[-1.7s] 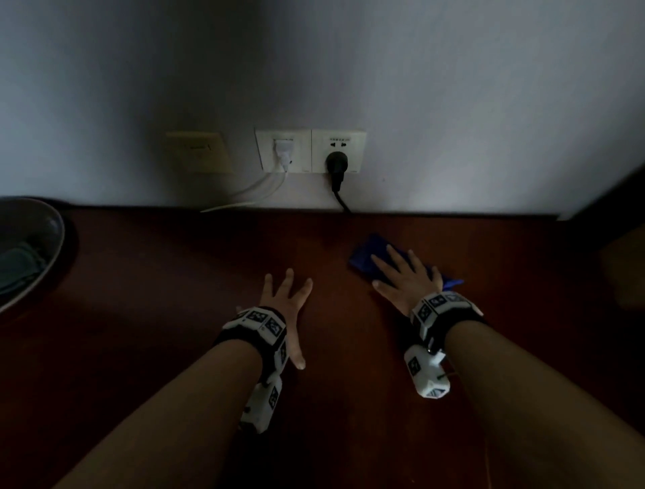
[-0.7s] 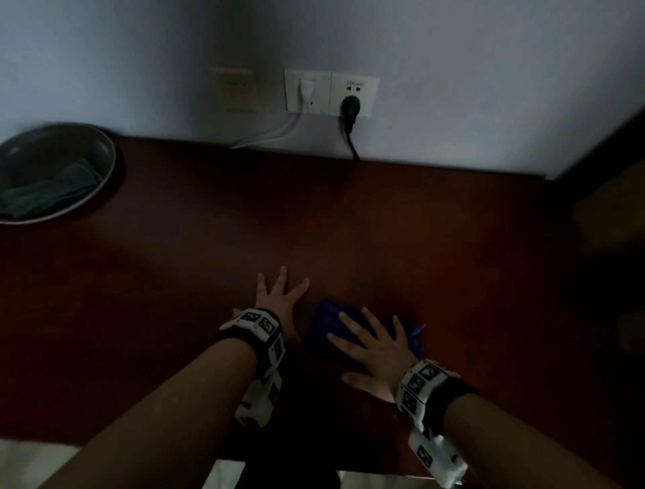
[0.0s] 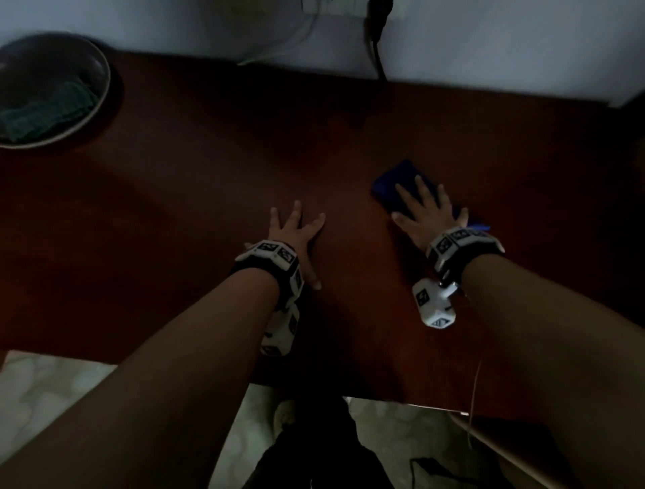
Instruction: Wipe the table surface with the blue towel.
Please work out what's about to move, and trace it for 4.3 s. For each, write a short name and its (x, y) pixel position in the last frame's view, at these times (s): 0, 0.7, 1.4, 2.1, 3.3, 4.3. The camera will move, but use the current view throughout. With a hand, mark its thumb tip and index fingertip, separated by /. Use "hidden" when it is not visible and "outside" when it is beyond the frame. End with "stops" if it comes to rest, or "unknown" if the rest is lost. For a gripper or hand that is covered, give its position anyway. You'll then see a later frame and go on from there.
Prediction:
blue towel: (415, 199) (365, 301) (360, 214) (307, 354) (440, 346) (464, 381)
left hand: (315, 292)/(322, 218) (314, 307)/(315, 238) (281, 342)/(265, 263) (262, 317)/(252, 275) (321, 330)/(329, 289) (392, 322)/(369, 291)
right hand: (391, 217)/(396, 188) (341, 344)/(333, 297) (321, 235)/(340, 207) (299, 388)/(279, 359) (414, 361)/(416, 326) (442, 418)/(425, 366)

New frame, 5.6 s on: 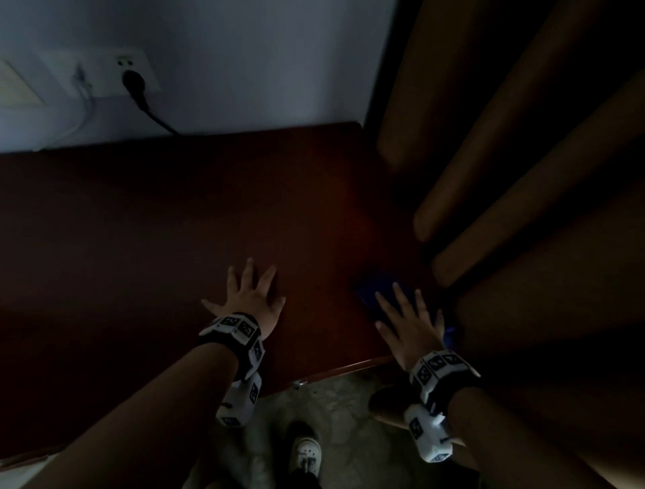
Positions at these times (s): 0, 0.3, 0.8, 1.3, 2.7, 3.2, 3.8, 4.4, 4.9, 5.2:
blue towel: (398, 308) (410, 263) (313, 263) (374, 238) (363, 209) (298, 169) (252, 212) (233, 178) (205, 215) (213, 175)
left hand: (285, 295)/(277, 265) (266, 289)/(255, 257) (248, 282)/(256, 258) (250, 285)/(235, 244) (214, 246)/(206, 207) (211, 250)/(206, 204) (181, 232)/(175, 197) (180, 231)/(177, 197) (153, 213)/(164, 190) (167, 194)/(167, 176)
right hand: (377, 320)/(377, 291) (377, 271)/(393, 249) (280, 294)/(288, 261) (353, 247)/(358, 224) (343, 220)/(351, 199) (271, 180)/(291, 166) (246, 231)/(241, 212) (209, 200)/(220, 177) (199, 242)/(185, 227) (200, 193)/(192, 176)

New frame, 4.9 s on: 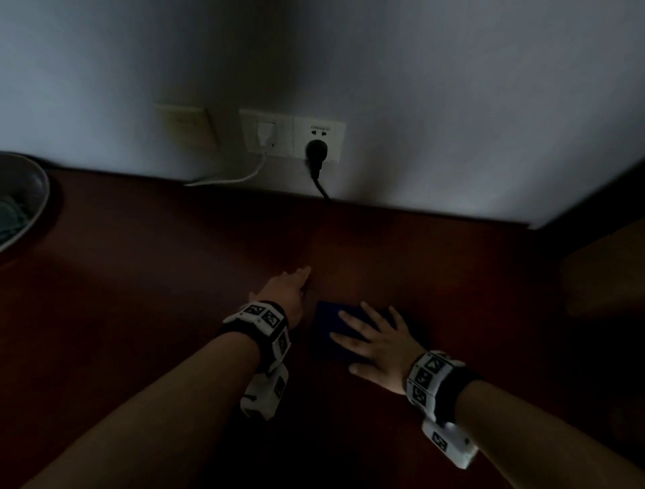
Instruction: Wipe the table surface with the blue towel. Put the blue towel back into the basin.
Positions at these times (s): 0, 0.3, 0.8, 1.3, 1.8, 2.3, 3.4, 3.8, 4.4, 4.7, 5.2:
blue towel: (359, 331) (366, 267) (409, 228) (514, 237) (460, 233) (343, 266) (296, 341) (262, 436) (216, 480) (79, 419) outside
left hand: (292, 297)/(307, 267) (312, 278)/(313, 251) (356, 281)/(359, 242) (371, 276)/(370, 251) (364, 280)/(370, 252) (274, 293)/(273, 257) (227, 328)/(232, 306) (221, 436)/(204, 411) (168, 453)/(174, 393) (21, 415)/(10, 405) outside
right hand: (347, 368)/(331, 336) (347, 287)/(341, 260) (388, 239)/(390, 218) (487, 245)/(500, 233) (429, 245)/(445, 230) (301, 281)/(316, 250) (256, 378)/(268, 332) outside/(225, 451) (227, 470)/(224, 466) (134, 425)/(128, 415) outside

